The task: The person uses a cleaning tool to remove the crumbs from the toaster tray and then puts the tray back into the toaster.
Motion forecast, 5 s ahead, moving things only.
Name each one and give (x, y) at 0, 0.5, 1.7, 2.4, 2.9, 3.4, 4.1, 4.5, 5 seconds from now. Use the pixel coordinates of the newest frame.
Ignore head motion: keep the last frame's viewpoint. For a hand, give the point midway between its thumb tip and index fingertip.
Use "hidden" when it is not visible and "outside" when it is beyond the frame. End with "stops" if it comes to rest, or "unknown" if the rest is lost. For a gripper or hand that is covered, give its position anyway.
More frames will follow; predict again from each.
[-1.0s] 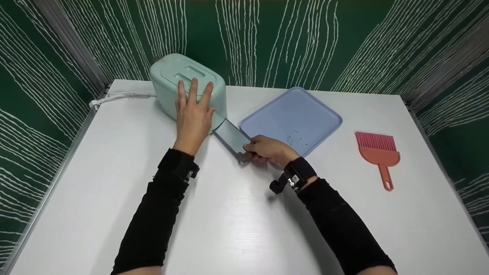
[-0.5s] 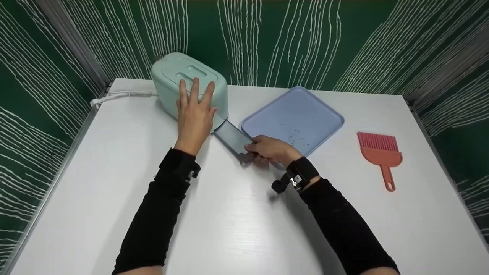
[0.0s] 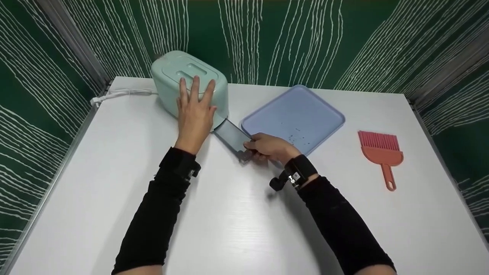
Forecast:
gray metal toaster crumb tray: (235, 138) (234, 137) (229, 129) (227, 128) (226, 127) (224, 125) stops
right hand: (254, 146) (255, 146) (250, 130) (246, 131) (240, 132) (233, 131) (231, 128) stops

